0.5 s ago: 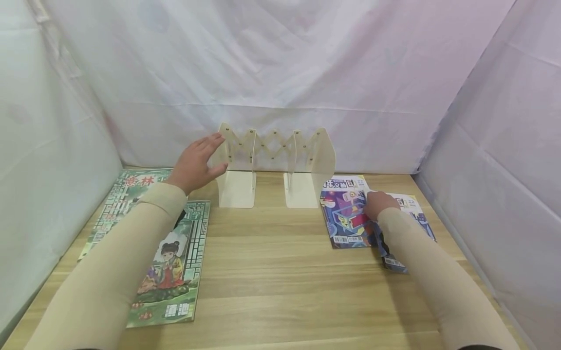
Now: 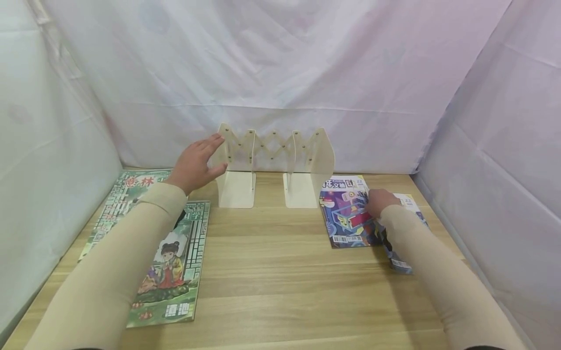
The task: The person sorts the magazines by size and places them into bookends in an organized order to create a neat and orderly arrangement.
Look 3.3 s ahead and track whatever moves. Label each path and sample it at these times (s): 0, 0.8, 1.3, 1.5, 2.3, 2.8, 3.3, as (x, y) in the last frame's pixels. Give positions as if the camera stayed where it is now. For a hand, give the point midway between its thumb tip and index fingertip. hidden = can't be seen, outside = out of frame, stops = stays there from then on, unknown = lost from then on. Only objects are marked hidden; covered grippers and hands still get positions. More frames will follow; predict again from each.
purple comic magazine with yellow back cover: (400, 228) (395, 228) (395, 226) (395, 225) (387, 216) (381, 210) (382, 207)
right hand: (371, 206) (379, 200) (382, 196) (384, 196) (389, 189) (390, 187) (398, 186)

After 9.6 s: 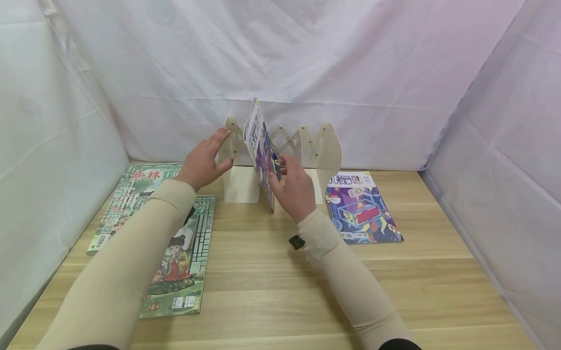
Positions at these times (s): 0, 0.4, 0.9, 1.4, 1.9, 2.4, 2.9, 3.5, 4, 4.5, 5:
right hand: (276, 165) (288, 168) (301, 181) (313, 194) (332, 198) (334, 192) (329, 187) (329, 189) (333, 188) (333, 185) (341, 185)

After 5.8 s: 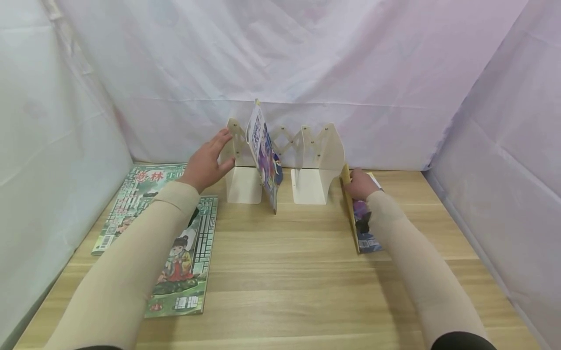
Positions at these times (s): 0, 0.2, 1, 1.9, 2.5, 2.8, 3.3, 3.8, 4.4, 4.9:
purple comic magazine with yellow back cover: (364, 211) (363, 211) (363, 207) (366, 200) (369, 194) (368, 191) (365, 189) (369, 189) (346, 184) (324, 184)
right hand: (351, 183) (353, 183) (365, 180) (380, 184) (392, 184) (396, 182) (400, 183) (402, 186) (386, 187) (355, 183)

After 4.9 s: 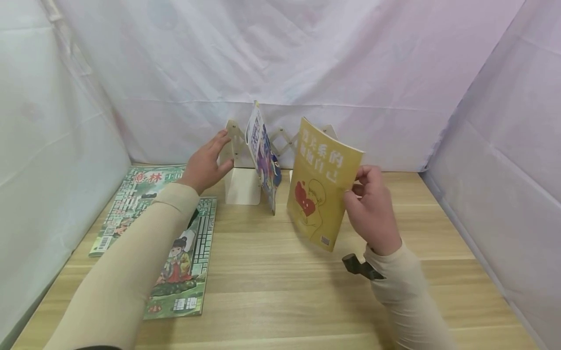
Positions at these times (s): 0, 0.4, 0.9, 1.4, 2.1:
purple comic magazine with yellow back cover: (323, 185) (314, 179) (304, 172) (294, 166) (286, 159)
right hand: (354, 184) (340, 180) (326, 173) (315, 170) (301, 163)

